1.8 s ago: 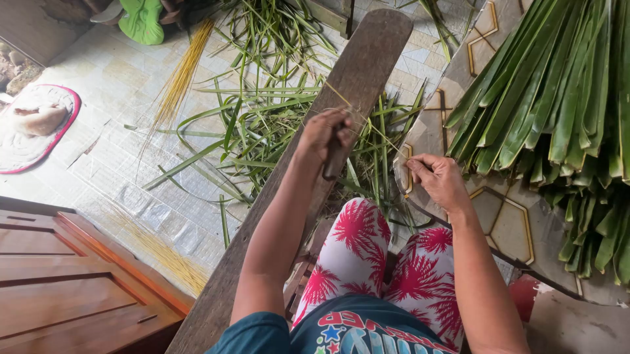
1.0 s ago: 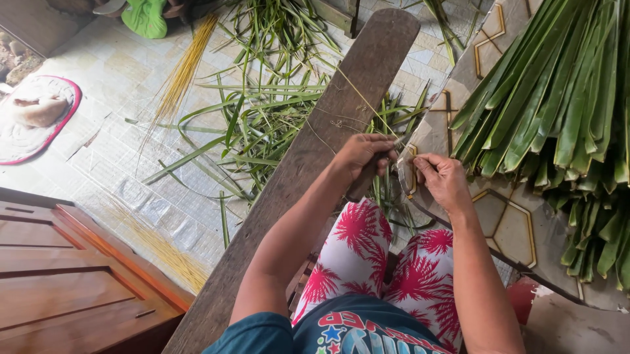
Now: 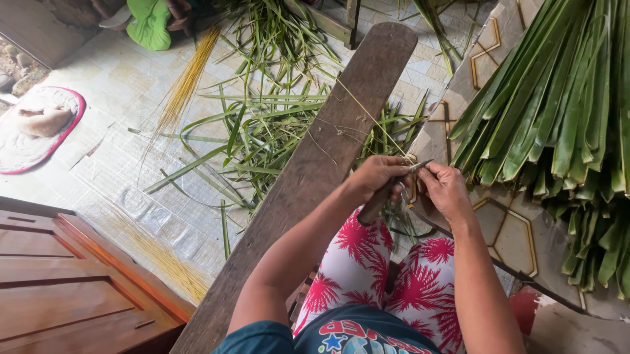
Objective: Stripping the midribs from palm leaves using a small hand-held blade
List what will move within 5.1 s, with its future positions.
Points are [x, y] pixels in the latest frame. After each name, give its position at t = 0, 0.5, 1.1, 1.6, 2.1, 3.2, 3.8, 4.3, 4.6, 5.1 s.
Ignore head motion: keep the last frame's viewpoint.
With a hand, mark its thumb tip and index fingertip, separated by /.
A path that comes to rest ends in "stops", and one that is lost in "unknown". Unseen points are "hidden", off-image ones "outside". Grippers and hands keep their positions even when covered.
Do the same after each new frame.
small knife with wooden handle: [387, 190] [348, 161] [385, 191] [333, 148] [368, 179] [378, 166] [373, 162] [376, 160] [362, 155] [376, 166]
thin palm midrib: [377, 123] [371, 129] [376, 119] [375, 124] [378, 123] [423, 69] [505, 115] [504, 139] [526, 175] [506, 200]
left hand: [405, 169]/[409, 163] [356, 127]/[359, 122] [403, 169]/[407, 164] [327, 112]/[329, 108] [386, 146]/[389, 142] [391, 161]/[395, 158] [384, 159]/[389, 158] [387, 154]/[390, 150] [374, 147]/[372, 119] [384, 150]/[376, 135]
right hand: [418, 170]/[413, 174] [413, 170]/[407, 172] [417, 169]/[412, 173] [416, 169]/[410, 172] [421, 175]/[414, 173] [418, 136]/[400, 121] [454, 139]/[451, 138] [453, 150]/[454, 132] [480, 146]/[481, 162] [459, 162]/[459, 162]

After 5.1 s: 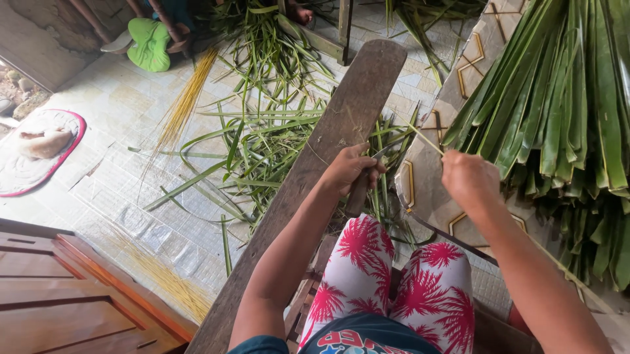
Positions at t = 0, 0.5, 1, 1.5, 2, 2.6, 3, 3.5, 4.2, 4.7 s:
small knife with wooden handle: [366, 175] [384, 181] [375, 179] [368, 176] [364, 171] [360, 171] [366, 174] [359, 172] [340, 163] [312, 155]
thin palm midrib: [492, 202] [405, 157] [397, 160] [388, 157] [388, 157] [390, 158] [390, 159] [391, 159] [383, 162] [375, 165]
left hand: [373, 159]/[365, 145] [396, 161]/[400, 154] [387, 160]/[390, 156] [379, 155]/[379, 152] [375, 153]/[376, 151] [372, 149]/[372, 150] [379, 154]/[379, 154] [373, 149]/[373, 148] [348, 140]/[350, 137] [318, 130]/[319, 128]
right hand: [445, 168]/[445, 168] [413, 171]/[408, 171] [406, 170]/[403, 167] [399, 165]/[397, 160] [396, 165]/[396, 162] [396, 163]/[398, 162] [396, 164]/[398, 162] [397, 164]/[397, 163] [389, 167]/[390, 166] [383, 170]/[383, 170]

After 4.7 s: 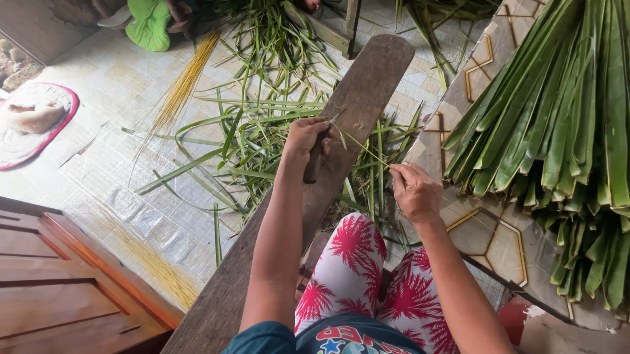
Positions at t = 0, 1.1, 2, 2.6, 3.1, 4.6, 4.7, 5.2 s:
small knife with wooden handle: [318, 148] [352, 165] [383, 186] [360, 170] [326, 154] [346, 160] [342, 159] [319, 162]
thin palm midrib: [382, 162] [409, 145] [406, 157] [398, 159] [388, 160] [394, 159] stops
left hand: [326, 122]/[326, 120] [365, 142]/[361, 130] [400, 166]/[405, 158] [376, 150]/[380, 144] [335, 126]/[330, 109] [358, 136]/[361, 131] [355, 134]/[357, 128] [334, 125]/[338, 122]
right hand: [391, 169]/[391, 169] [419, 161]/[420, 160] [414, 166]/[416, 164] [402, 167]/[403, 167] [395, 168]/[397, 170] [400, 166]/[401, 168] [401, 166]/[401, 168] [405, 165]/[407, 167]

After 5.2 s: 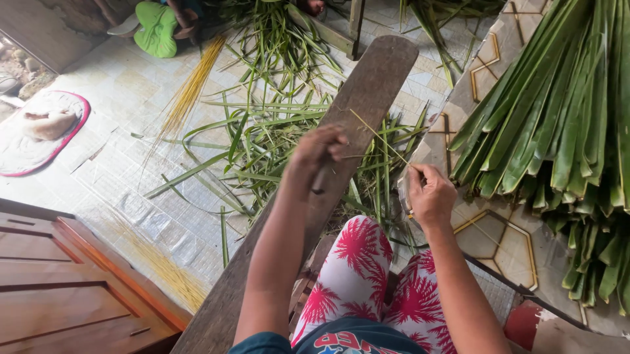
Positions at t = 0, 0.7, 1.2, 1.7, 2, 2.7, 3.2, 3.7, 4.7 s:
small knife with wooden handle: [323, 165] [361, 175] [320, 152] [379, 187] [357, 171] [360, 177] [380, 187] [349, 163] [365, 177]
left hand: [337, 128]/[341, 125] [377, 149]/[380, 142] [318, 118]/[320, 112] [398, 165]/[403, 158] [372, 144]/[376, 136] [381, 147]/[386, 141] [399, 162]/[402, 158] [361, 134]/[364, 130] [382, 152]/[386, 147]

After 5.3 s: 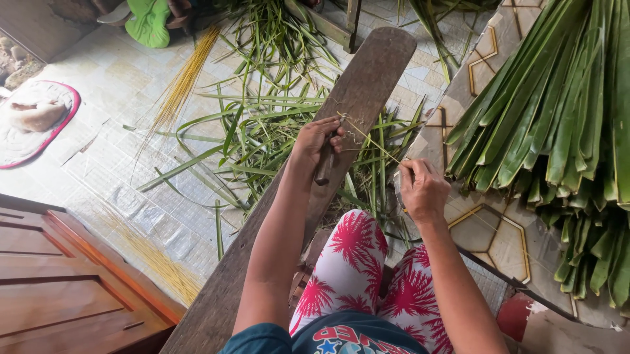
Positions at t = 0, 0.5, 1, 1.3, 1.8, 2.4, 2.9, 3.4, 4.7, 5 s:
small knife with wooden handle: [327, 152] [354, 172] [351, 170] [318, 153] [364, 180] [338, 158] [298, 150] [310, 167] [276, 139] [286, 137]
thin palm midrib: [394, 158] [398, 153] [397, 158] [393, 160] [394, 153] [395, 159] [400, 155] [389, 165] [381, 157] [417, 148]
left hand: [336, 121]/[337, 116] [372, 146]/[376, 142] [369, 144]/[372, 140] [326, 122]/[328, 119] [386, 158]/[392, 154] [350, 130]/[352, 124] [305, 122]/[305, 111] [334, 143]/[327, 112] [280, 113]/[278, 94] [305, 115]/[302, 97]
right hand: [399, 163]/[402, 166] [403, 162]/[407, 164] [403, 161]/[405, 165] [400, 162]/[402, 167] [404, 163]/[409, 165] [400, 166]/[404, 168] [406, 162]/[412, 166] [395, 167]/[397, 170] [389, 171]/[393, 174] [423, 161]/[427, 165]

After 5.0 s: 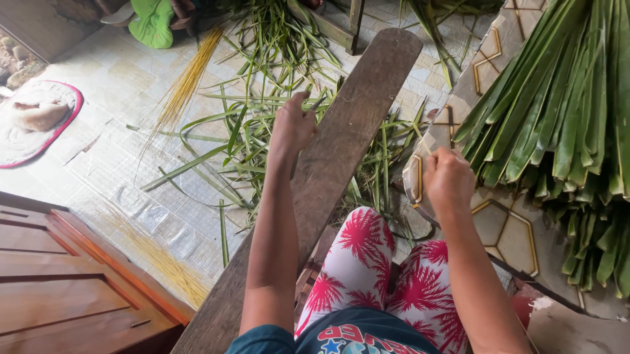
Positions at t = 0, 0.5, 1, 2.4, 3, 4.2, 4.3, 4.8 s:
small knife with wooden handle: [297, 136] [364, 136] [260, 136] [171, 263] [294, 171] [389, 194] stops
thin palm midrib: [425, 148] [414, 151] [353, 113] hidden hidden hidden hidden hidden
left hand: [316, 114]/[313, 96] [387, 145]/[389, 131] [279, 112]/[280, 111] [181, 241]/[183, 242] [303, 121]/[311, 116] [413, 167]/[420, 172] [413, 169]/[419, 171] [414, 174]/[420, 179]
right hand: [431, 161]/[435, 165] [420, 165]/[424, 166] [469, 160]/[476, 164] [436, 196]/[435, 199] [626, 216]/outside [621, 168]/[595, 169] [616, 168]/[596, 162] [617, 214]/[609, 196]

